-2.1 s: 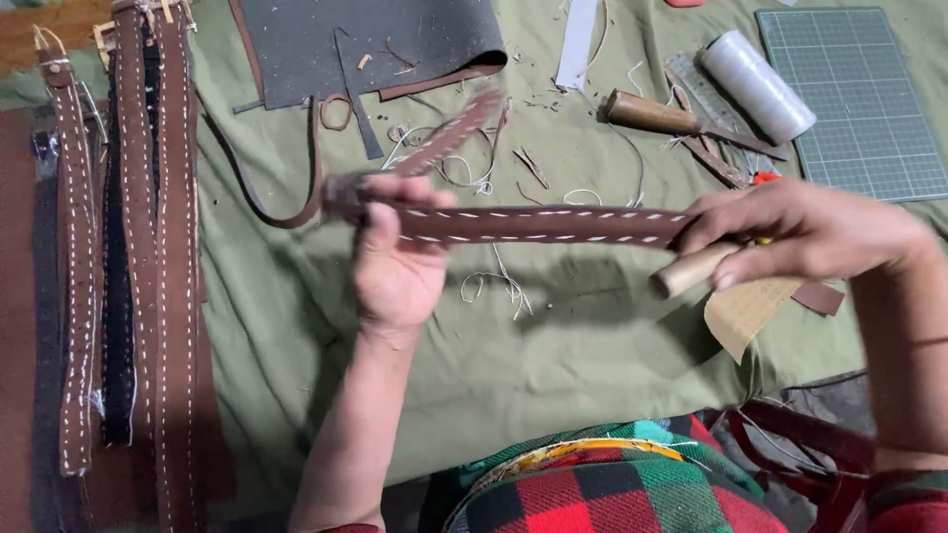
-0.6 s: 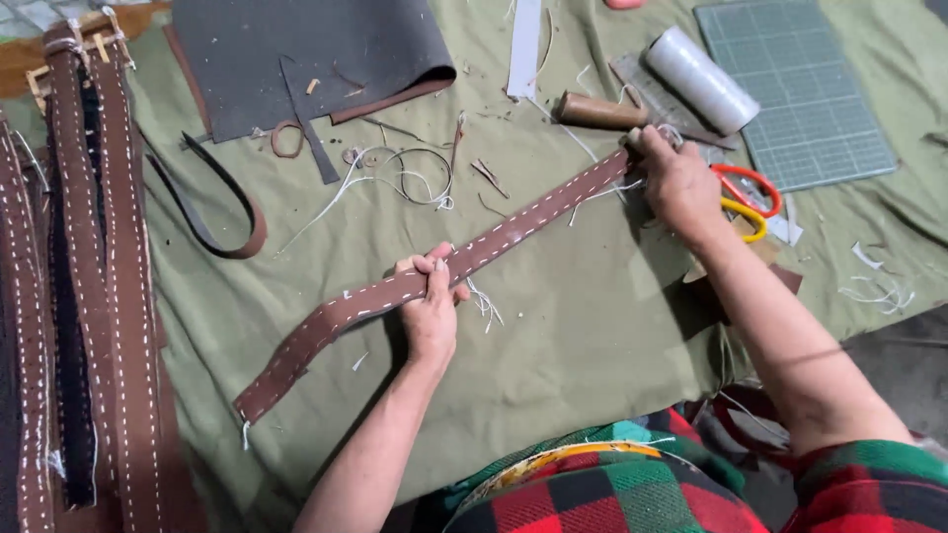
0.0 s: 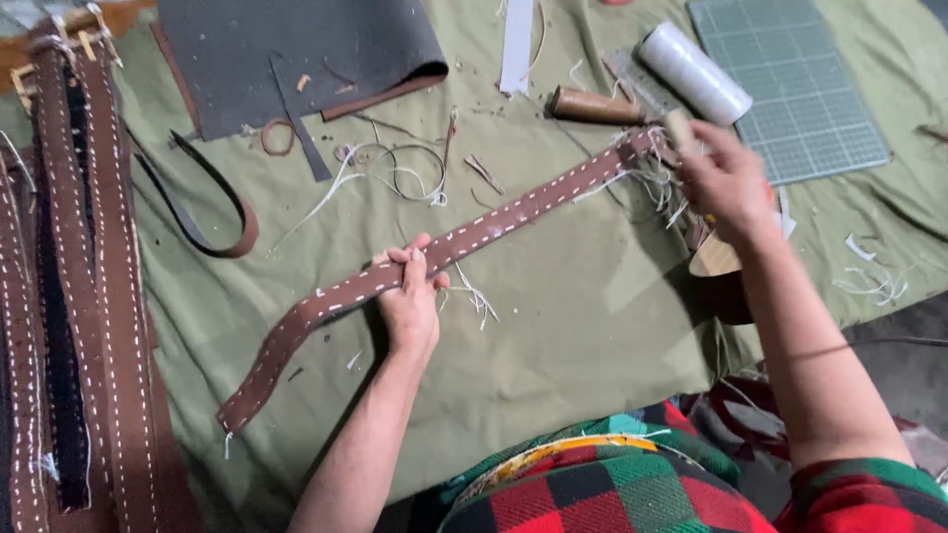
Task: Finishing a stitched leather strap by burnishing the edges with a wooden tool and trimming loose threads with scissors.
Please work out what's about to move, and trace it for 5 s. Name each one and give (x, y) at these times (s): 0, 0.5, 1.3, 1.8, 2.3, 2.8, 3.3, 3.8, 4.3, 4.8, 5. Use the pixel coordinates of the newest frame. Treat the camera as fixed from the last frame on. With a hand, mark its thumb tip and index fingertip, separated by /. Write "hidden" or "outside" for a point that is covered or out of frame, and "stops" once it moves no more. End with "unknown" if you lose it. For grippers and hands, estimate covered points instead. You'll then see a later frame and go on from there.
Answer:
brown leather strap with white stitching: (441, 252) (446, 251) (444, 252) (449, 255) (412, 272) (459, 255) (465, 262) (458, 259) (459, 263) (474, 272) (470, 261)
awl with pale wooden handle: (683, 136) (783, 244) (729, 278) (730, 271) (339, 264) (507, 229) (530, 230) (530, 216) (627, 177) (652, 150) (578, 213)
tan sandpaper piece: (714, 258) (697, 277) (662, 283) (697, 264) (269, 142) (249, 177) stops
left hand: (413, 251)/(404, 257) (417, 252)/(406, 258) (427, 247)/(418, 254) (434, 249)/(426, 256) (444, 272)/(452, 280) (434, 254)/(429, 257) (430, 267)/(425, 270) (424, 260)/(419, 265) (429, 262)/(424, 269) (451, 269)/(443, 275) (444, 262)/(433, 268)
right hand: (682, 152)/(684, 122) (757, 256)/(766, 266) (696, 280)/(720, 276) (704, 282)/(727, 256) (335, 254)/(330, 234) (526, 256)/(506, 222) (538, 254)/(522, 224) (561, 212)/(549, 183) (618, 197)/(614, 173) (656, 168)/(658, 134) (586, 208)/(575, 253)

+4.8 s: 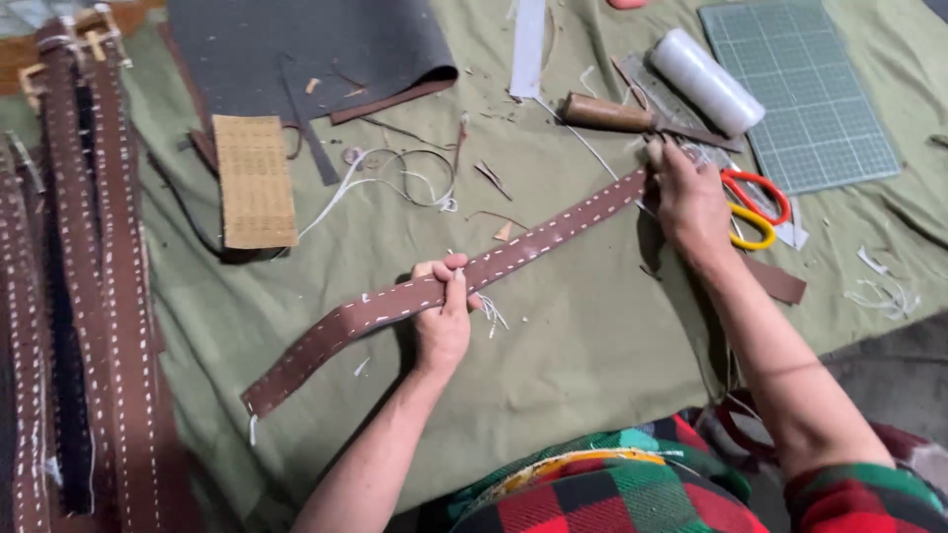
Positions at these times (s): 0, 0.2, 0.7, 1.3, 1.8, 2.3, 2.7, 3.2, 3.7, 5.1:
brown leather strap with white stitching: (474, 274) (470, 263) (573, 201) (636, 188) (635, 181) (623, 194) (614, 202) (626, 202) (618, 204) (643, 175)
awl with pale wooden handle: (656, 154) (580, 217) (681, 141) (592, 216) (546, 229) (496, 260) (637, 182) (675, 167) (638, 185) (524, 238)
left hand: (451, 270)/(443, 276) (444, 263)/(433, 269) (443, 256)/(449, 252) (454, 270)/(461, 261) (448, 261)/(453, 252) (448, 263)/(454, 255) (451, 260)/(457, 253) (451, 260)/(456, 252) (449, 260)/(455, 253) (466, 278)/(463, 263)
right hand: (660, 172)/(663, 138) (588, 212)/(576, 257) (688, 156)/(695, 167) (597, 237)/(583, 208) (557, 252)/(549, 234) (508, 294)/(497, 254) (640, 221)/(632, 174) (673, 193)/(671, 171) (644, 208)/(636, 183) (527, 264)/(518, 246)

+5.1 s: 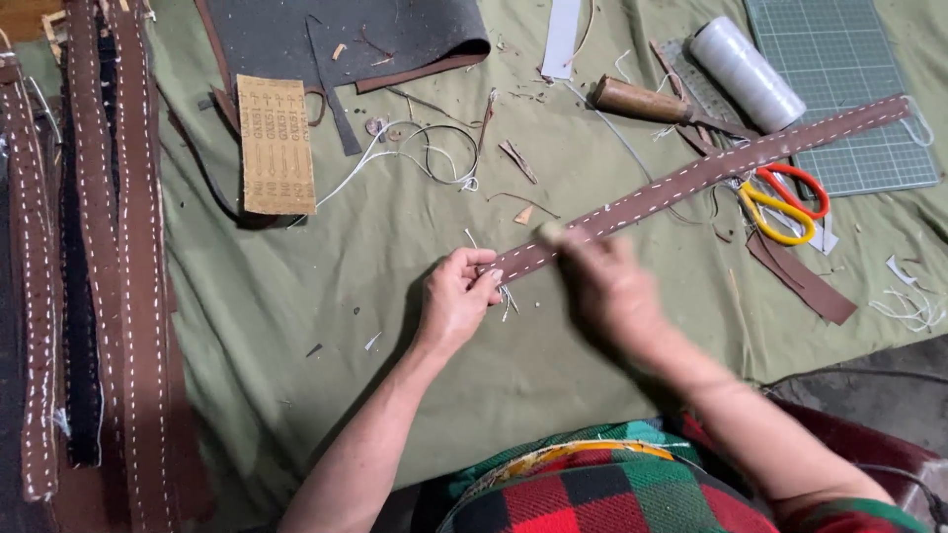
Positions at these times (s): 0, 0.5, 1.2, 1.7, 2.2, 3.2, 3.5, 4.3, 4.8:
brown leather strap with white stitching: (689, 181) (689, 181) (691, 185) (693, 177) (692, 180) (650, 199) (648, 200) (565, 239) (547, 236)
awl with pale wooden handle: (557, 237) (566, 239) (591, 229) (566, 238) (537, 260) (670, 192) (542, 229) (607, 211) (570, 226)
left hand: (492, 274)/(490, 258) (491, 273)/(487, 257) (496, 281)/(491, 265) (491, 277)/(489, 261) (490, 280)/(487, 265) (439, 274)/(439, 251) (460, 284)/(450, 284) (335, 287)/(332, 293) (326, 290)/(326, 289)
right hand: (558, 264)/(550, 244) (598, 264)/(594, 226) (605, 258)/(594, 225) (575, 273)/(558, 236) (539, 288)/(528, 260) (673, 221)/(669, 186) (548, 257)/(535, 221) (604, 242)/(602, 216) (578, 249)/(564, 220)

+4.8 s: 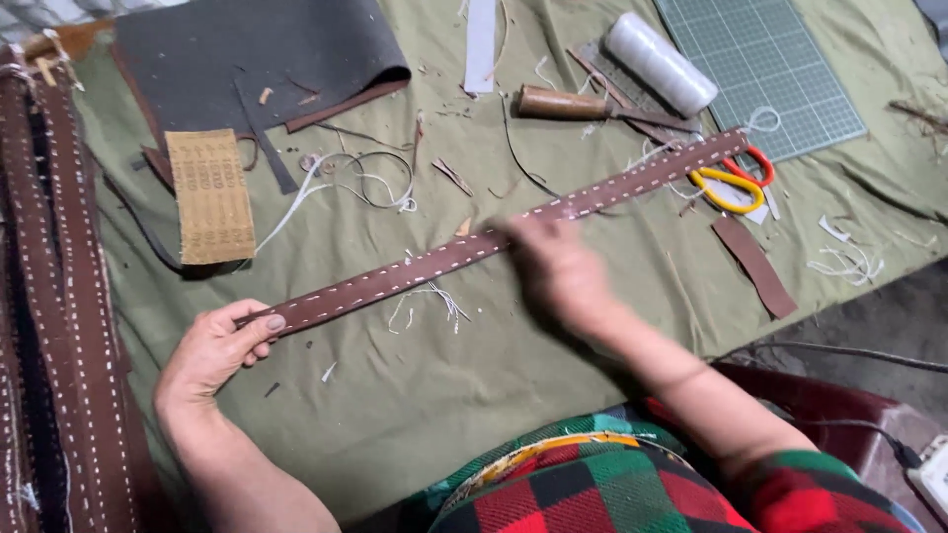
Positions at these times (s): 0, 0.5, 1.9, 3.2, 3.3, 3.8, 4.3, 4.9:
brown leather strap with white stitching: (492, 240) (482, 239) (496, 244) (506, 247) (507, 246) (517, 250) (458, 241) (454, 298)
awl with pale wooden handle: (504, 228) (680, 165) (579, 204) (683, 190) (667, 198) (719, 202) (706, 174) (707, 183)
left hand: (280, 322)/(281, 322) (264, 319)/(268, 317) (281, 327)/(275, 295) (337, 267)/(331, 258) (450, 261)/(441, 246) (524, 266)/(523, 231) (455, 223)/(462, 225) (450, 321)/(450, 298)
right hand: (513, 249)/(497, 223) (690, 184)/(686, 158) (594, 245)/(572, 211) (706, 200)/(708, 181) (692, 204)/(695, 186) (738, 202)/(752, 179) (706, 161)/(705, 155) (553, 152)/(547, 149)

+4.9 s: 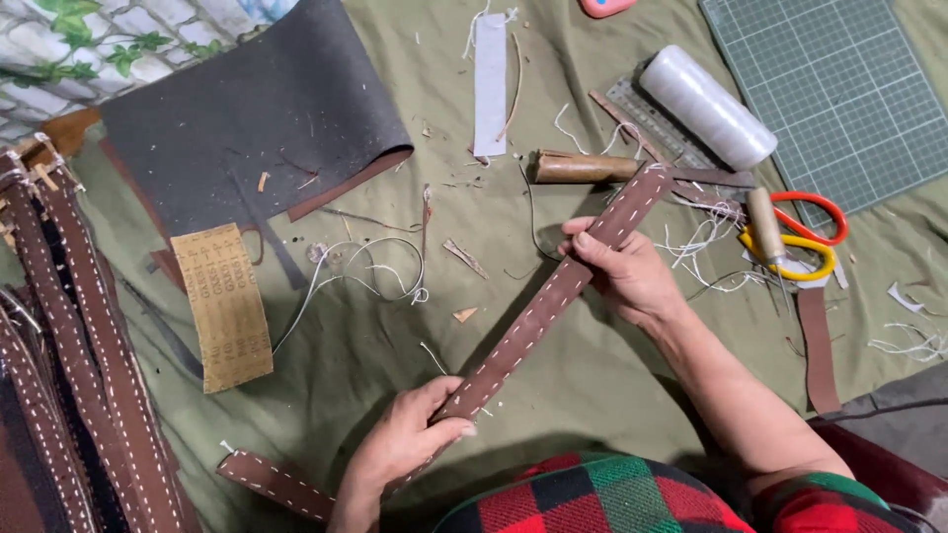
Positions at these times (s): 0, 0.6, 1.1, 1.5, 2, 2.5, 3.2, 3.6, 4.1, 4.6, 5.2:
brown leather strap with white stitching: (474, 394) (466, 343) (459, 338) (546, 308) (520, 293) (525, 287) (511, 306) (502, 299) (498, 306) (514, 330) (519, 319)
scissors with red and yellow handles: (773, 232) (773, 232) (773, 232) (773, 232) (770, 234) (786, 268) (645, 353) (684, 324) (613, 370) (599, 367) (616, 366)
left hand: (470, 430)/(470, 394) (459, 379)/(432, 326) (585, 318)/(593, 304) (560, 313)/(563, 304) (529, 294)/(532, 275) (526, 294)/(535, 274) (518, 316)/(498, 314) (504, 310)/(495, 284) (498, 313)/(484, 302) (512, 336)/(494, 329) (526, 322)/(518, 316)
right hand: (576, 240)/(570, 230) (607, 213)/(594, 214) (695, 154)/(661, 186) (651, 172)/(681, 124) (817, 272)/(792, 234) (810, 299)/(813, 244) (667, 412)/(623, 346) (699, 382)/(673, 315) (658, 402)/(588, 384) (649, 394)/(567, 378) (644, 428)/(599, 344)

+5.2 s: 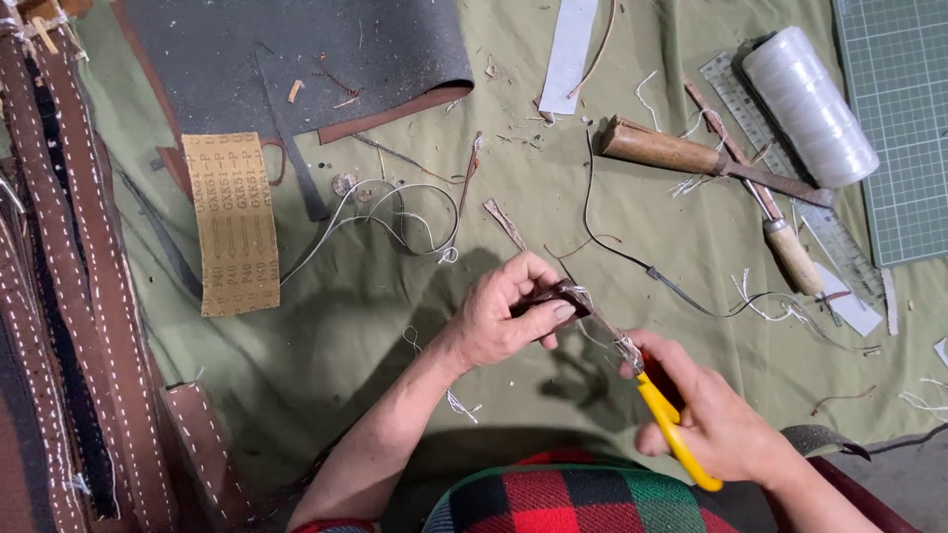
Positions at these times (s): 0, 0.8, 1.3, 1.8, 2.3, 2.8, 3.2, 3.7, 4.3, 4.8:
brown leather strap with white stitching: (551, 301) (546, 300) (540, 296) (551, 292) (541, 294) (537, 297) (536, 299) (533, 302) (508, 365) (509, 366)
scissors with red and yellow handles: (637, 367) (638, 337) (642, 337) (638, 341) (640, 330) (637, 330) (632, 333) (629, 334) (627, 336) (627, 342)
left hand: (566, 308)/(557, 300) (573, 305)/(563, 289) (564, 304)/(557, 286) (568, 302)/(557, 288) (569, 303)/(558, 286) (565, 304)/(557, 286) (566, 308)/(557, 289) (568, 306)/(556, 290) (561, 302)/(555, 300) (567, 305)/(561, 271)
right hand: (655, 437)/(626, 343) (626, 386)/(648, 306) (641, 367)/(649, 307) (624, 392)/(628, 319) (633, 360)/(648, 299) (629, 354)/(642, 299) (614, 360)/(634, 301) (607, 362)/(632, 299) (597, 371)/(627, 305) (604, 378)/(622, 310)

